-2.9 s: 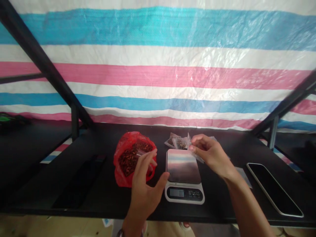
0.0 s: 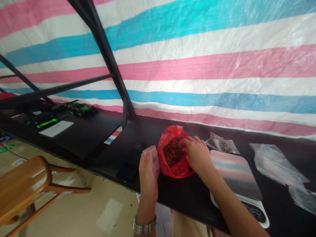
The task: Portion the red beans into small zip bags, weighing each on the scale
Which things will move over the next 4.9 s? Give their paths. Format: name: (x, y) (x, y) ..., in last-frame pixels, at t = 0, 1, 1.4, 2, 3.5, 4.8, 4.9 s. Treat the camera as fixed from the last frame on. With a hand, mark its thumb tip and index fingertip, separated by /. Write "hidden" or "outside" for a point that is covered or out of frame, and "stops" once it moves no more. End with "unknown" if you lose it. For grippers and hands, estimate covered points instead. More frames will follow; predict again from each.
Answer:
small clear zip bag: (153, 160) (153, 159) (174, 165) (173, 160) (135, 169) (169, 188) (168, 184)
small clear plastic scoop cup: (182, 146) (182, 149) (185, 152) (187, 145) hidden hidden hidden
left hand: (150, 149)/(154, 148) (159, 154)/(152, 148) (184, 163)/(176, 150) (180, 159)/(172, 148) (139, 167)/(132, 159) (179, 194)/(176, 182) (177, 190)/(174, 179)
right hand: (186, 148)/(179, 146) (183, 149)/(178, 145) (196, 150)/(184, 145) (196, 148)/(185, 142) (161, 165)/(160, 166) (179, 154)/(169, 148) (175, 155)/(168, 150)

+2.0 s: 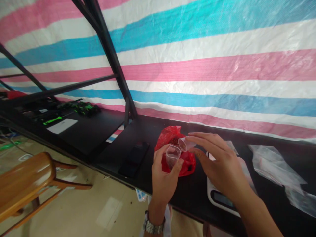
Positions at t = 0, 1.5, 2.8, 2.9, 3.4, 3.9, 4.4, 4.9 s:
small clear zip bag: (172, 158) (136, 165) (168, 184) (167, 181) (163, 175) (164, 181) (163, 176) (163, 175)
small clear plastic scoop cup: (185, 144) hidden hidden hidden (173, 153) (178, 151) (173, 157) (178, 154)
left hand: (179, 157)/(172, 147) (140, 164)/(134, 156) (177, 189)/(174, 179) (176, 186)/(173, 176) (170, 176)/(167, 166) (170, 182)/(167, 171) (167, 174)/(165, 165) (170, 174)/(166, 164)
right hand: (194, 146)/(184, 140) (160, 163)/(159, 163) (178, 153)/(169, 147) (175, 154)/(168, 149) (170, 155)/(167, 156) (176, 151)/(173, 150) (173, 157)/(171, 159) (179, 149)/(175, 156)

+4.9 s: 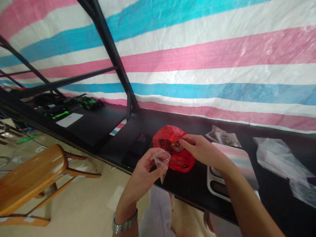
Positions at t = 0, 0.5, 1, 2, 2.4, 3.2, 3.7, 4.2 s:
small clear zip bag: (162, 164) (171, 157) (164, 161) (160, 157) (169, 158) (165, 155) (208, 165) (230, 158)
left hand: (169, 163)/(166, 154) (178, 156)/(171, 145) (170, 162)/(165, 153) (168, 157)/(162, 149) (179, 159)/(172, 146) (165, 152)/(168, 141) (200, 148)/(201, 136) (192, 138)/(196, 137)
right hand: (179, 140)/(175, 147) (176, 147)/(172, 143) (181, 144)/(178, 145) (177, 140)/(177, 144) (179, 146)/(178, 145) (181, 142)/(180, 143) (213, 145)/(211, 151) (238, 143)/(233, 145)

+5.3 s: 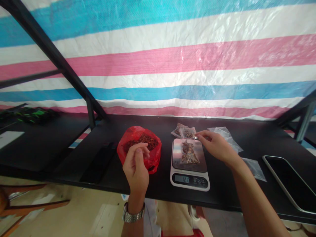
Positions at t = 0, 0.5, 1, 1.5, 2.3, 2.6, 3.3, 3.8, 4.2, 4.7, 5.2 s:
small clear zip bag: (189, 153) (188, 151) (154, 162) (149, 160) (149, 160) (150, 161) (187, 150) stops
left hand: (139, 148)/(147, 147) (142, 147)/(150, 148) (145, 152)/(151, 155) (142, 151)/(148, 151) (140, 150)/(145, 149) (140, 151)/(144, 151) (135, 147)/(146, 150) (133, 151)/(144, 153) (140, 151)/(151, 153) stops
right hand: (197, 135)/(194, 137) (191, 137)/(191, 141) (149, 145)/(148, 144) (143, 148)/(145, 142) (142, 148)/(144, 142) (144, 150)/(145, 142) (185, 140)/(186, 137) (204, 131)/(199, 130) (200, 134)/(196, 135) (195, 135)/(192, 136) (190, 137)/(189, 141)

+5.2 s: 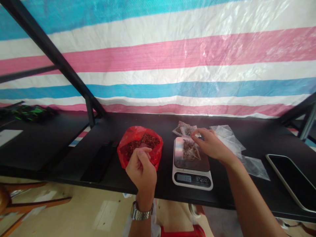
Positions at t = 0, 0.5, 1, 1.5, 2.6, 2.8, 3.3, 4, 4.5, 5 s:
small clear zip bag: (191, 149) (169, 153) (172, 149) (144, 157) (150, 155) (175, 151) (188, 153) stops
left hand: (140, 149)/(151, 152) (160, 146)/(166, 150) (167, 140)/(171, 149) (138, 149)/(142, 149) (143, 145)/(151, 147) (153, 146)/(159, 146) (171, 153)/(177, 155) (168, 155)/(176, 160) (158, 155)/(165, 157) (157, 154)/(164, 156)
right hand: (192, 135)/(192, 139) (170, 138)/(173, 142) (173, 136)/(171, 130) (143, 144)/(143, 140) (151, 146)/(151, 137) (176, 144)/(176, 138) (214, 129)/(212, 127) (212, 129)/(209, 129) (207, 132)/(202, 132) (196, 136)/(191, 137)

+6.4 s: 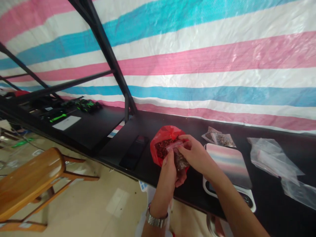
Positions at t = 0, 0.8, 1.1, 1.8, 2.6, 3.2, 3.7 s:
small clear zip bag: (179, 159) (176, 162) (177, 162) (177, 162) (212, 139) (227, 136) (224, 136)
right hand: (178, 145)/(176, 139) (168, 149)/(168, 142) (169, 149)/(169, 142) (170, 148)/(170, 142) (215, 129)/(218, 120) (237, 126)/(230, 127) (239, 129)/(233, 129)

